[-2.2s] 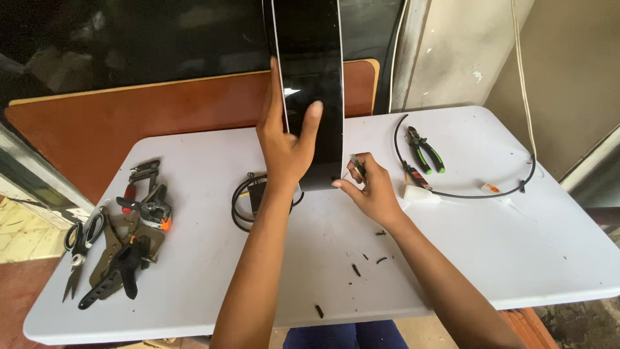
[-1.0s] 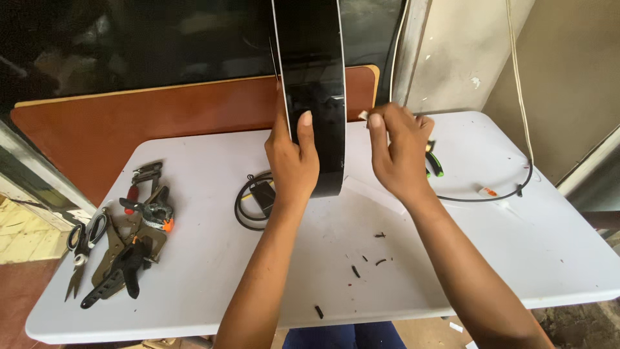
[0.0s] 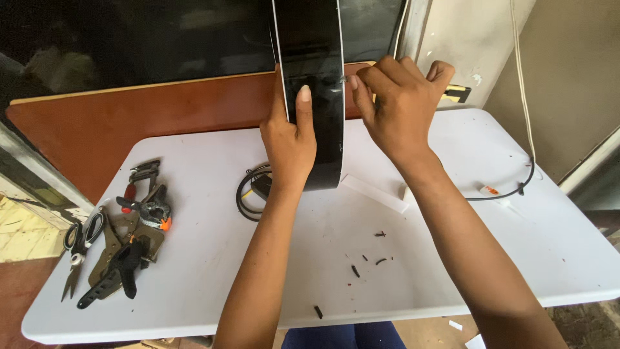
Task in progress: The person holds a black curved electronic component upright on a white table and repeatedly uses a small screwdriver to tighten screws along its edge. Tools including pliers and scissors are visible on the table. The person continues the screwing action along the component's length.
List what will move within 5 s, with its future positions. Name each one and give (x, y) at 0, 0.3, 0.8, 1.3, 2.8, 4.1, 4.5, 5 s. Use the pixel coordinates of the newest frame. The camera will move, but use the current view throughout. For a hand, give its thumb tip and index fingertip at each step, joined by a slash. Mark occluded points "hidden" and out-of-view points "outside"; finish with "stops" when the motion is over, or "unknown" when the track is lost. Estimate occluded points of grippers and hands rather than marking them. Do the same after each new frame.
black curved component with white edges: (315, 85) (312, 73) (314, 72) (315, 75) (313, 81) stops
yellow and black utility knife: (411, 88) (411, 90) (411, 93) (408, 119) (397, 146) (393, 159) (397, 152) (398, 147)
right hand: (359, 69)/(365, 90) (355, 78)/(367, 101) (353, 82)/(364, 98) (354, 110)/(361, 120) (349, 140)/(355, 147) (347, 158)/(352, 162) (350, 146)/(357, 153) (348, 140)/(356, 144)

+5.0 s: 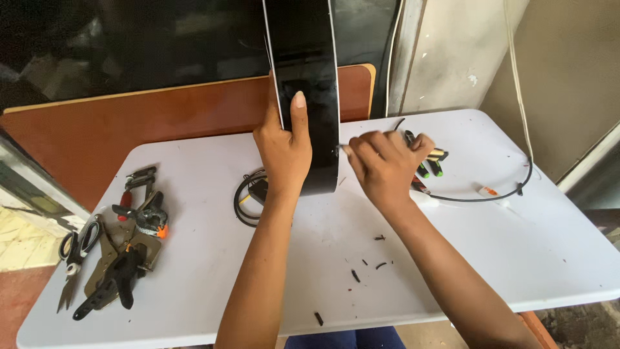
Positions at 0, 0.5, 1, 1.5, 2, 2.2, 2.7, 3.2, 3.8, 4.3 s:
yellow and black utility knife: (395, 151) (395, 152) (392, 157) (384, 157) (353, 157) (359, 162) (352, 169) (359, 163) (374, 137) (390, 131)
left hand: (296, 96)/(275, 69) (298, 92)/(284, 71) (299, 91)/(280, 69) (299, 94)/(276, 67) (297, 94)/(274, 64) (296, 100)/(273, 71) (308, 159)/(283, 127) (311, 152)/(280, 122) (306, 118)/(270, 90) (304, 97)/(279, 76)
right hand: (345, 145)/(353, 149) (347, 143)/(355, 148) (345, 149)/(352, 156) (342, 155)/(348, 165) (328, 154)/(342, 160) (338, 156)/(342, 166) (338, 167)/(337, 177) (340, 156)/(343, 173) (361, 124)/(345, 125) (345, 116)/(351, 129)

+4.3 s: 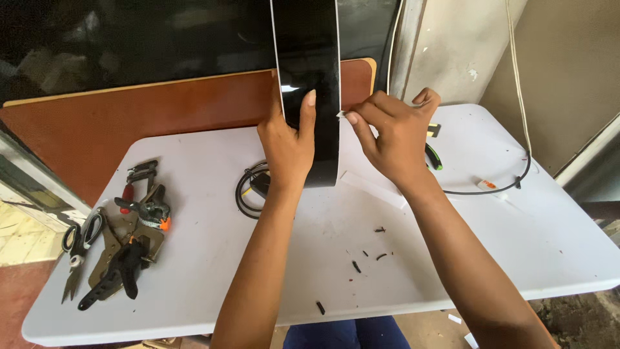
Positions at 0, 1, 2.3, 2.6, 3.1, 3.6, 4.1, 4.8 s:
yellow and black utility knife: (392, 123) (401, 127) (395, 140) (395, 147) (392, 156) stops
right hand: (348, 109)/(354, 122) (353, 112)/(365, 129) (348, 128)/(357, 139) (351, 137)/(360, 146) (346, 144)/(354, 153) stops

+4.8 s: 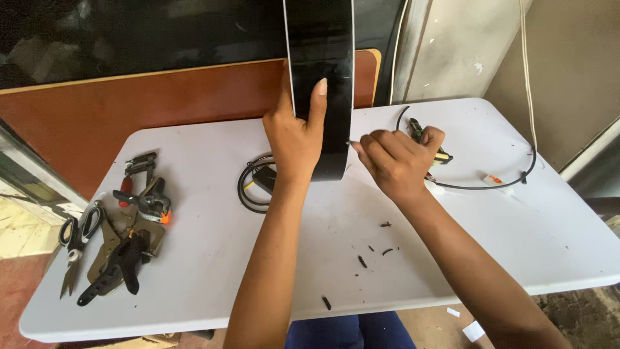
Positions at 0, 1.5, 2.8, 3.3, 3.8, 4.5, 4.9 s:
black curved component with white edges: (322, 78) (326, 82) (326, 80) (329, 76) (321, 78) (341, 52) (338, 70)
yellow and black utility knife: (403, 151) (402, 151) (372, 159) (401, 136) (382, 142) (390, 149) (381, 124)
left hand: (320, 84)/(294, 60) (323, 87)/(294, 59) (315, 157)/(292, 120) (319, 115)/(285, 77) (307, 114)/(281, 80) (335, 63)/(307, 9) (322, 89)/(308, 39)
right hand: (358, 136)/(370, 148) (356, 137)/(369, 146) (355, 153)/(359, 173) (402, 126)/(382, 137) (354, 161)/(373, 151) (397, 97)/(368, 115) (359, 128)/(372, 134)

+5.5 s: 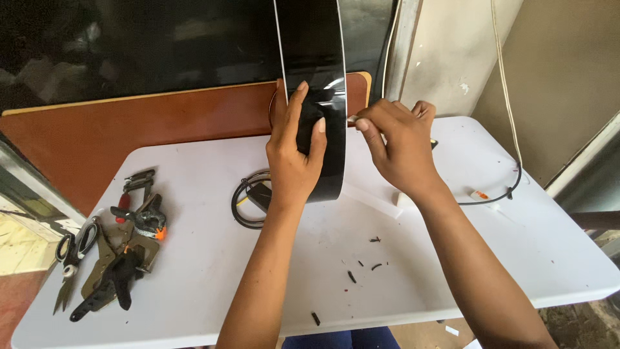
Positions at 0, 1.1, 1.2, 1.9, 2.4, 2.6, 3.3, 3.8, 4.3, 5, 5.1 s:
black curved component with white edges: (317, 95) (313, 98) (314, 95) (318, 97) (316, 97) (317, 100) (313, 100) (316, 90) (315, 89) (300, 100) (302, 102)
yellow and black utility knife: (395, 132) (398, 123) (399, 124) (402, 128) (398, 133) (400, 132) (395, 137) (391, 153) (389, 160) (379, 168) (379, 173)
left hand: (319, 119)/(304, 84) (314, 115)/(301, 81) (315, 115)/(301, 81) (318, 115)/(303, 78) (319, 118)/(303, 81) (318, 117)/(301, 81) (315, 116)/(298, 80) (318, 116)/(301, 79) (317, 115)/(300, 79) (304, 114)/(284, 79) (304, 115)/(284, 82)
right hand: (355, 119)/(355, 128) (351, 117)/(360, 131) (351, 119)/(359, 132) (354, 114)/(361, 130) (354, 120)/(360, 135) (352, 118)/(363, 136) (351, 125)/(359, 140) (348, 147)/(353, 156) (348, 157)/(354, 165) (339, 165)/(344, 170) (344, 164)/(349, 177)

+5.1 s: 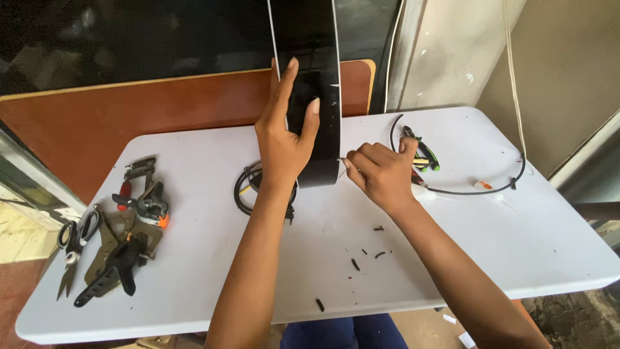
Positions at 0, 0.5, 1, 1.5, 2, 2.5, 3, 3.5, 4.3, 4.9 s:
yellow and black utility knife: (387, 161) (382, 170) (387, 166) (385, 162) (383, 169) (384, 168) (379, 176) (384, 171) (388, 168) (385, 165)
right hand: (351, 152)/(355, 165) (346, 164)/(351, 173) (353, 158)/(356, 168) (354, 157)/(355, 167) (349, 159)/(354, 170) (346, 162)/(352, 168) (343, 175)/(347, 178) (349, 164)/(355, 173) (352, 163)/(356, 171) (347, 163)/(354, 166)

